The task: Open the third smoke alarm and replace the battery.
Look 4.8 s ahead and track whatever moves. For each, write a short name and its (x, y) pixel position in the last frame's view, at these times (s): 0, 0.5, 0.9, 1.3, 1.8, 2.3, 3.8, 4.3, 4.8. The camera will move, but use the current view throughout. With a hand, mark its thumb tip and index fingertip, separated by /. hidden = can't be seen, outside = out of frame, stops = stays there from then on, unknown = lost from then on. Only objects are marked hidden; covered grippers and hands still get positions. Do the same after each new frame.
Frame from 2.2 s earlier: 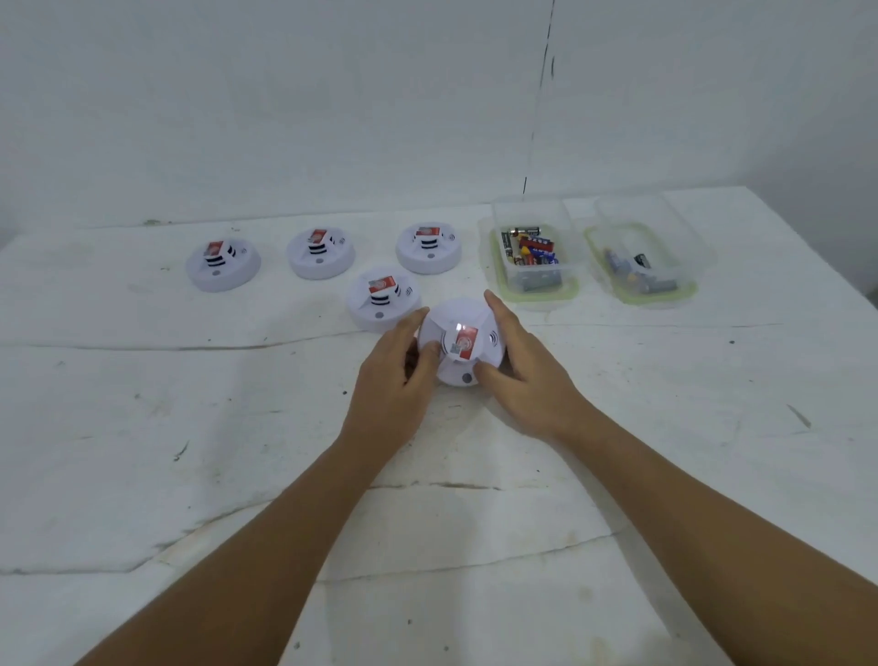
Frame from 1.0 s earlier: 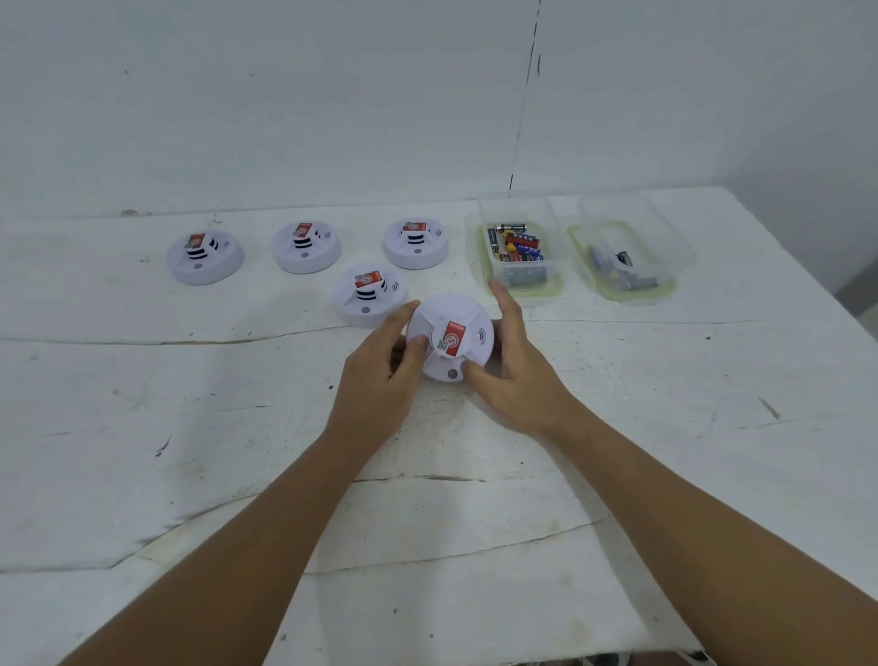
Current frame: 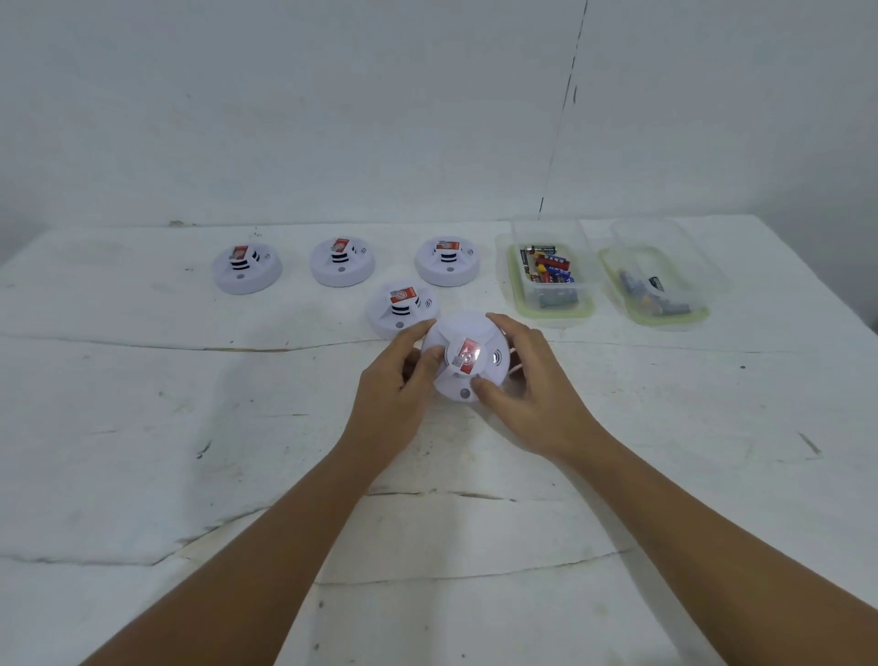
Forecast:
white round smoke alarm: (466, 356) (296, 327) (283, 319) stops
white round smoke alarm: (247, 266) (247, 266) (247, 266) (247, 266) (240, 257) (261, 257) (446, 301) (443, 317) (431, 332)
white plastic mounting plate: hidden hidden hidden hidden hidden hidden (524, 380) (504, 389) (504, 389)
blue and yellow AA battery: hidden hidden hidden hidden hidden hidden (469, 310) (467, 326) (454, 341)
left hand: (434, 344)/(436, 321) (264, 317)/(273, 310) (253, 298)/(260, 304) (236, 285)/(231, 276) (254, 265)/(230, 248) (235, 230)/(296, 233) (431, 263)/(463, 271) (427, 284)/(464, 286) (414, 295)/(433, 293)
right hand: (476, 381)/(487, 318) (307, 335)/(315, 287) (296, 318)/(300, 318) (286, 306)/(297, 282) (288, 269)/(293, 251) (273, 274)/(282, 223) (511, 398)/(509, 353) (466, 329)/(474, 311) (452, 345)/(461, 327)

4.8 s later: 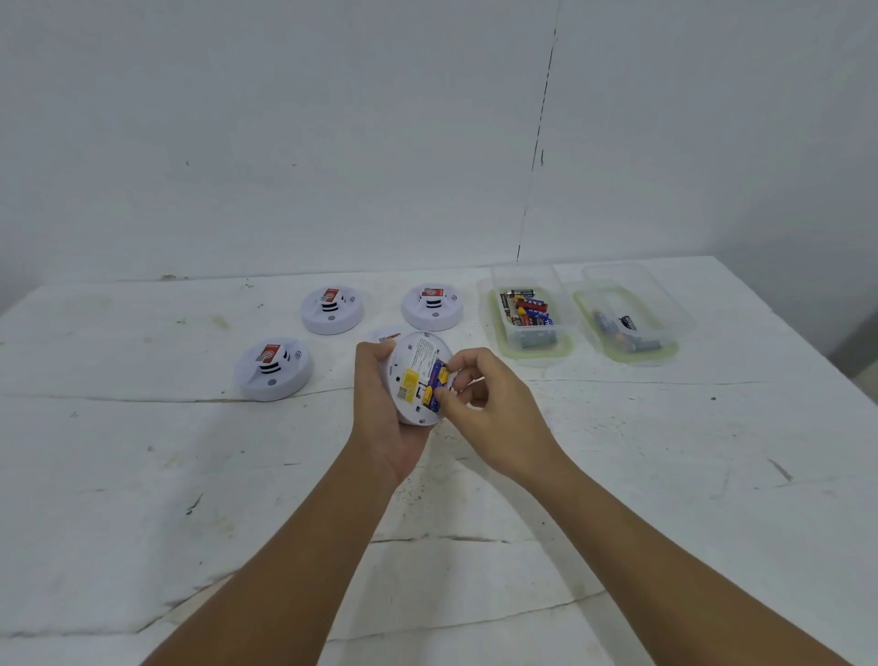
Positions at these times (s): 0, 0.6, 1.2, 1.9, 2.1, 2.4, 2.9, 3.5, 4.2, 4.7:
white round smoke alarm: (420, 378) (425, 378) (422, 372) (423, 374) (424, 375) (426, 373) (423, 368) (429, 364) (540, 327) (562, 320)
blue and yellow AA battery: (442, 386) hidden hidden hidden hidden hidden (478, 376) (484, 374) (652, 308) (678, 283)
blue and yellow AA battery: (432, 382) (432, 382) (432, 376) (434, 379) (435, 379) (438, 377) (434, 369) (445, 376) (608, 309) (636, 314)
left hand: (403, 344)/(421, 340) (407, 342)/(427, 344) (405, 337)/(436, 343) (408, 336)/(441, 346) (405, 337)/(438, 348) (410, 335)/(442, 346) (409, 335)/(437, 343) (413, 330)/(442, 335) (535, 288)/(553, 297) (555, 281)/(573, 293)
right hand: (441, 390)/(448, 372) (504, 367)/(489, 354) (430, 393)/(440, 356) (431, 399)/(440, 367) (430, 401)/(443, 373) (433, 400)/(446, 375) (428, 381)/(439, 365) (445, 381)/(459, 367) (607, 304)/(603, 285) (644, 291)/(643, 274)

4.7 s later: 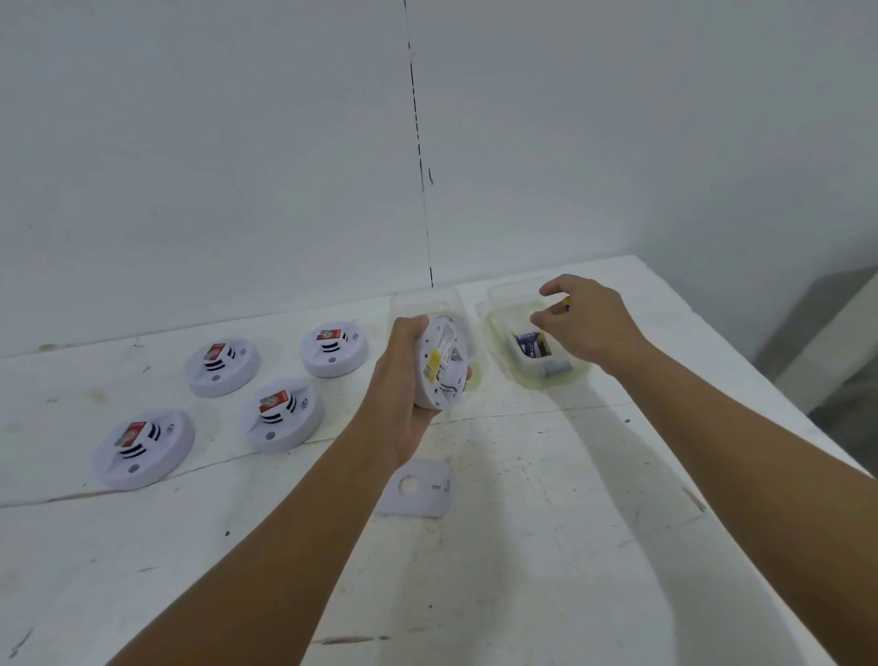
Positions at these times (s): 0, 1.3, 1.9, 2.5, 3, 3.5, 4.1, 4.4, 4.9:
white round smoke alarm: (442, 363) (350, 365) (338, 364) (341, 360) (331, 365) (301, 387) (235, 466) (194, 486) (200, 464)
blue and yellow AA battery: (565, 305) hidden hidden hidden hidden (514, 317) stops
blue and yellow AA battery: hidden hidden hidden (439, 332) (431, 325) (379, 316) (291, 441) (259, 465) (264, 450)
left hand: (428, 321)/(455, 329) (329, 327)/(359, 331) (315, 326)/(342, 329) (323, 324)/(349, 328) (309, 327)/(336, 331) (276, 352)/(308, 350) (185, 438)/(244, 418) (138, 461)/(199, 441) (148, 436)/(215, 418)
right hand: (541, 312)/(541, 293) (449, 324)/(440, 328) (442, 314)/(431, 327) (442, 327)/(434, 339) (424, 325)/(415, 320) (359, 312)/(345, 283) (262, 445)/(250, 420) (228, 471)/(214, 453) (217, 466)/(230, 437)

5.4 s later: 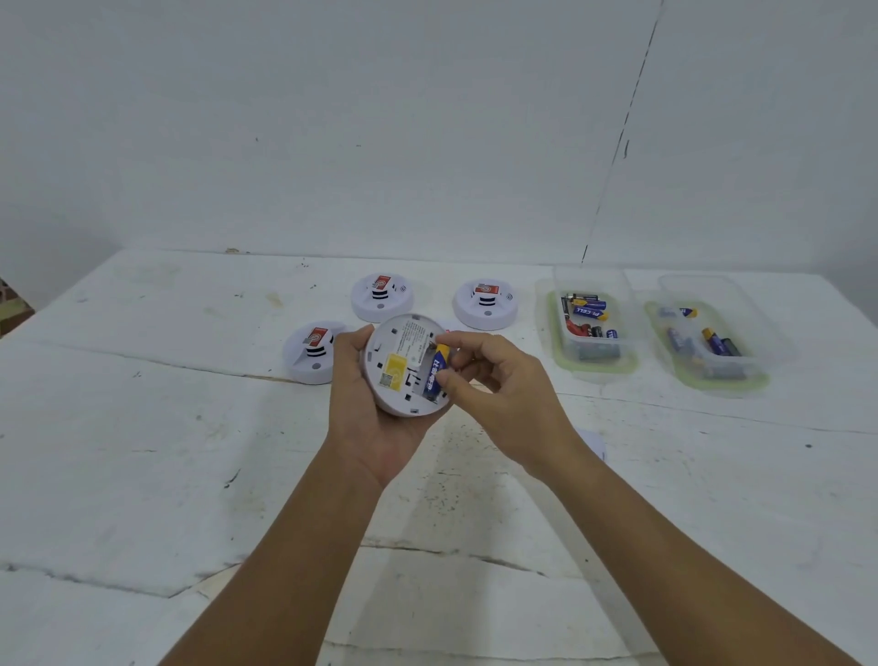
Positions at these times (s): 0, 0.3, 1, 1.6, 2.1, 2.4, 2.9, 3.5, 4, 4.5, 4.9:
white round smoke alarm: (409, 365) (410, 363) (397, 360) (425, 338) (485, 323) (513, 306) (516, 307) (493, 327) (471, 360) (464, 365) (462, 358)
blue and yellow AA battery: (436, 372) (437, 370) (421, 369) (444, 351) (519, 326) stops
blue and yellow AA battery: hidden hidden hidden hidden hidden (588, 296) (584, 287) (575, 272) (517, 368) (496, 380) (481, 370)
left hand: (378, 329)/(423, 324) (382, 330)/(426, 324) (370, 326)/(417, 323) (401, 300)/(438, 308) (473, 282)/(504, 293) (502, 267)/(525, 277) (506, 271)/(529, 279) (474, 289)/(506, 292) (453, 322)/(489, 323) (443, 325)/(484, 335) (442, 319)/(488, 326)
right hand: (440, 375)/(438, 341) (437, 374)/(439, 342) (418, 370)/(430, 341) (446, 357)/(454, 324) (521, 327)/(515, 317) (601, 299)/(588, 296) (600, 305)/(586, 295) (564, 291)/(551, 274) (504, 369)/(499, 361) (479, 381)/(485, 370) (468, 391)/(478, 351)

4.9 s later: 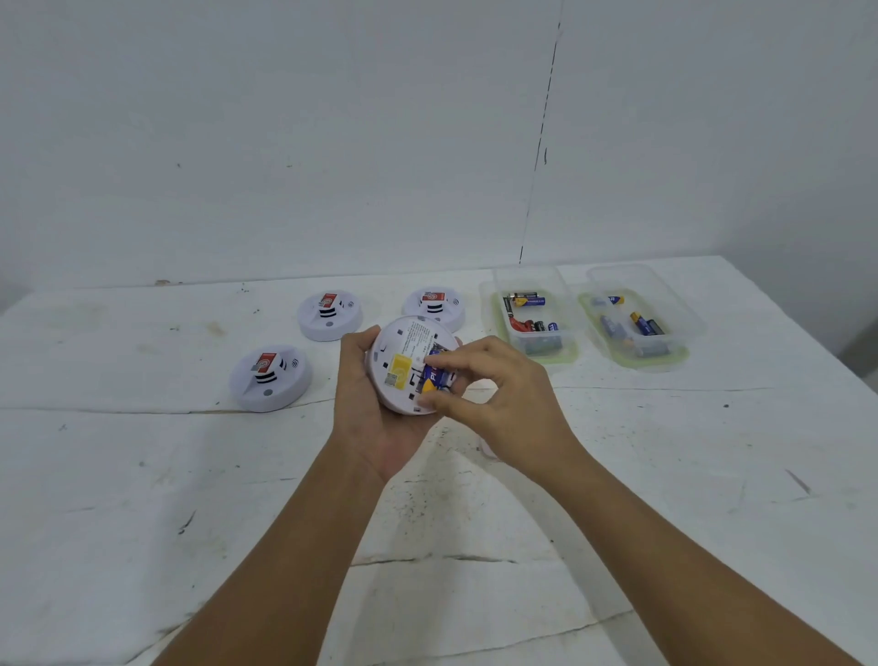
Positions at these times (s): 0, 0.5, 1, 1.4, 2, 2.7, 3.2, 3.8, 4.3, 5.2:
white round smoke alarm: (414, 365) (415, 349) (423, 339) (434, 339) (436, 339) (441, 356) (439, 367) (438, 380) (445, 379) (445, 374)
white plastic mounting plate: (516, 434) (516, 434) (516, 434) (516, 434) (516, 434) (516, 434) (507, 437) (507, 386) (461, 380) (453, 376)
blue and yellow AA battery: (432, 375) (435, 358) (442, 353) (453, 349) (456, 349) (457, 359) (453, 386) (453, 386) hidden hidden
left hand: (390, 330)/(436, 332) (388, 314)/(439, 317) (397, 301)/(444, 307) (412, 300)/(455, 305) (413, 300)/(456, 309) (422, 320)/(459, 327) (421, 329)/(451, 334) (423, 341)/(455, 346) (434, 339)/(471, 341) (431, 333)/(471, 336)
right hand: (423, 397)/(429, 357) (433, 384)/(429, 346) (440, 377)/(444, 337) (446, 376)/(458, 343) (457, 368)/(452, 340) (442, 386)/(472, 358) (488, 454)/(488, 410) (484, 415)/(491, 350) (447, 400)/(452, 349) (437, 393)/(438, 350)

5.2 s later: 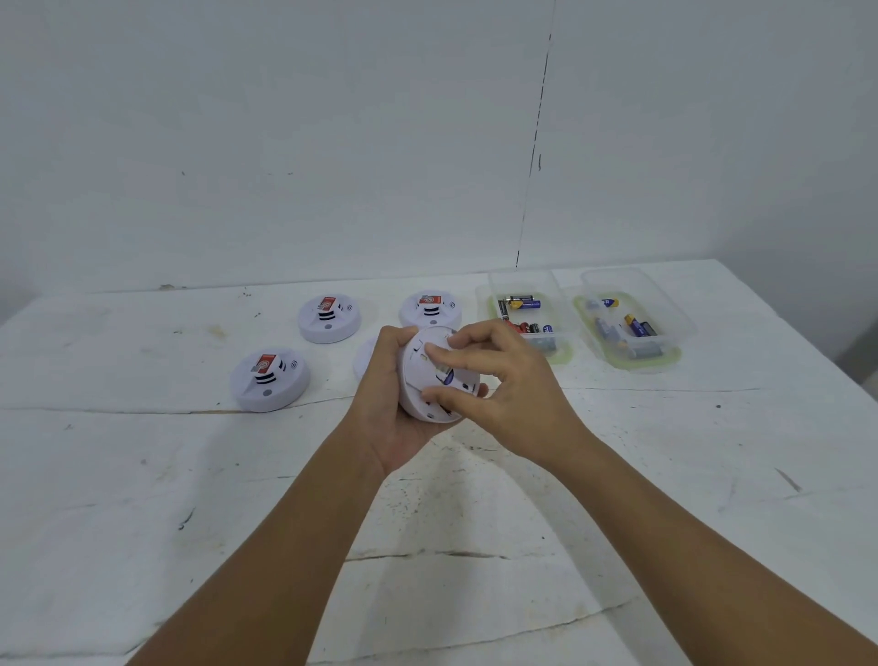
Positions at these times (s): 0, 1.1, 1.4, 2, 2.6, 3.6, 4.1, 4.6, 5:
white round smoke alarm: (438, 373) (464, 384) (467, 398) (460, 402) stops
left hand: (424, 333)/(464, 337) (463, 358)/(445, 324) (440, 392)/(440, 373) (429, 391)/(430, 366) stops
right hand: (429, 392)/(431, 350) (471, 387)/(477, 341) (485, 405)/(487, 365) (466, 427)/(484, 353) (463, 436)/(483, 357) (462, 437)/(484, 355) (462, 439)/(475, 365) stops

